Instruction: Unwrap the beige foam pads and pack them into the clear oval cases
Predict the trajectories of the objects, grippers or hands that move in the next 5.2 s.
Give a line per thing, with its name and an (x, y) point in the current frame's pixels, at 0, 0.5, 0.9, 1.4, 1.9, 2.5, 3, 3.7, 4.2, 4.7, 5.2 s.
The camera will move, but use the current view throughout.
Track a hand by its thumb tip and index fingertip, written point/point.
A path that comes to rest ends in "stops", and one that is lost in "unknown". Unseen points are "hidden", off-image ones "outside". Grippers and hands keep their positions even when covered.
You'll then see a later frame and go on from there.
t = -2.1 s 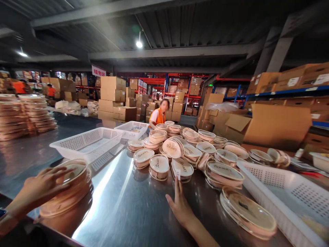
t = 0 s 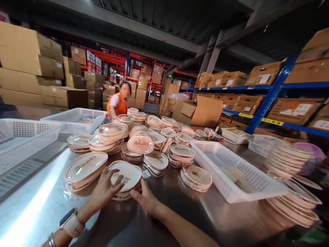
clear oval case with pink beauty lid: (124, 180) (130, 173) (131, 173) (128, 172) (125, 175) (130, 177) (130, 181) (132, 185) (138, 179) (129, 182) (133, 180)
left hand: (121, 179)/(118, 171) (123, 176)/(119, 164) (125, 181)/(120, 165) (123, 180)/(118, 161) (112, 181)/(110, 162) (112, 188)/(128, 173) (120, 189)/(126, 173) (118, 188)/(112, 172) (127, 192)/(126, 169) (112, 180)/(113, 167) (115, 184)/(114, 178)
right hand: (131, 189)/(132, 177) (149, 173)/(148, 170) (135, 182)/(128, 196) (146, 175)/(135, 180) (145, 176)/(149, 184) (141, 182)/(145, 196) (148, 174)/(151, 183) (141, 193)/(142, 203) unknown

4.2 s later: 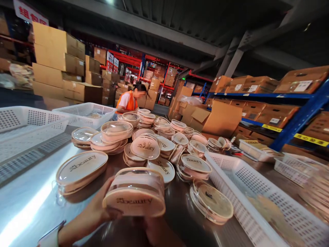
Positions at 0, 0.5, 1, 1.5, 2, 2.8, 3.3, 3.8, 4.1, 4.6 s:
clear oval case with pink beauty lid: (135, 193) (124, 197) (129, 195) (118, 188) (103, 160) (81, 157) stops
plain beige foam pad in plastic wrap: hidden hidden hidden hidden (155, 174) (135, 187) (122, 197) (123, 218) outside outside
wrapped beige foam pad with black label: hidden hidden hidden hidden hidden (136, 196) hidden hidden hidden (127, 199)
left hand: (120, 209)/(124, 176) (106, 188)/(109, 172) (108, 195)/(107, 188) (93, 178)/(93, 174) (85, 169)/(98, 158) (84, 170)/(91, 155) (121, 197)/(121, 187) (122, 197)/(124, 196) (122, 229)/(131, 210) (111, 246)/(132, 227)

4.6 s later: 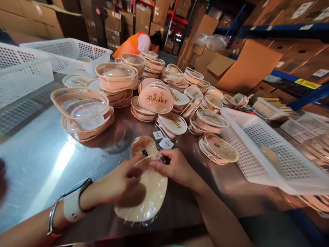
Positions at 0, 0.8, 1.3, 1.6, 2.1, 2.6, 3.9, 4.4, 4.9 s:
plain beige foam pad in plastic wrap: (143, 192) (126, 197) (132, 191) (132, 196) (137, 185) (142, 188) (110, 152) (103, 154) (103, 154)
wrapped beige foam pad with black label: (144, 148) (144, 148) (144, 148) (144, 148) (144, 148) (144, 148) (147, 152) (143, 194) (137, 197)
left hand: (136, 180)/(152, 167) (128, 178)/(127, 179) (115, 175)/(117, 183) (141, 183)/(145, 176) (140, 172)/(146, 175) (137, 164)/(134, 174) (130, 145)/(131, 133) (145, 164)/(140, 176) (142, 166)/(135, 178)
right hand: (148, 166)/(158, 168) (148, 202)/(159, 191) (151, 180)/(143, 161) (145, 176)/(140, 168) (149, 191)/(156, 161) (155, 165)/(152, 165) (152, 152)/(150, 144) (147, 163)/(152, 164) (147, 172)/(154, 167)

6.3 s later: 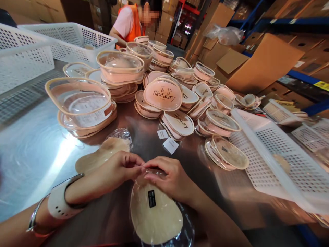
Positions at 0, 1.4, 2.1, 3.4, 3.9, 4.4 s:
plain beige foam pad in plastic wrap: (102, 155) (102, 155) (108, 167) (98, 185) (90, 188) (87, 190)
wrapped beige foam pad with black label: (155, 207) (159, 209) (157, 193) (150, 205) (146, 208) (145, 209)
left hand: (149, 169)/(148, 175) (124, 137)/(130, 119) (127, 146)/(126, 146) (143, 170)/(138, 183) stops
right hand: (143, 177)/(140, 171) (146, 167)/(145, 171) (148, 160)/(146, 162) (151, 173)/(153, 186) (148, 173)/(152, 190) (148, 174)/(153, 190)

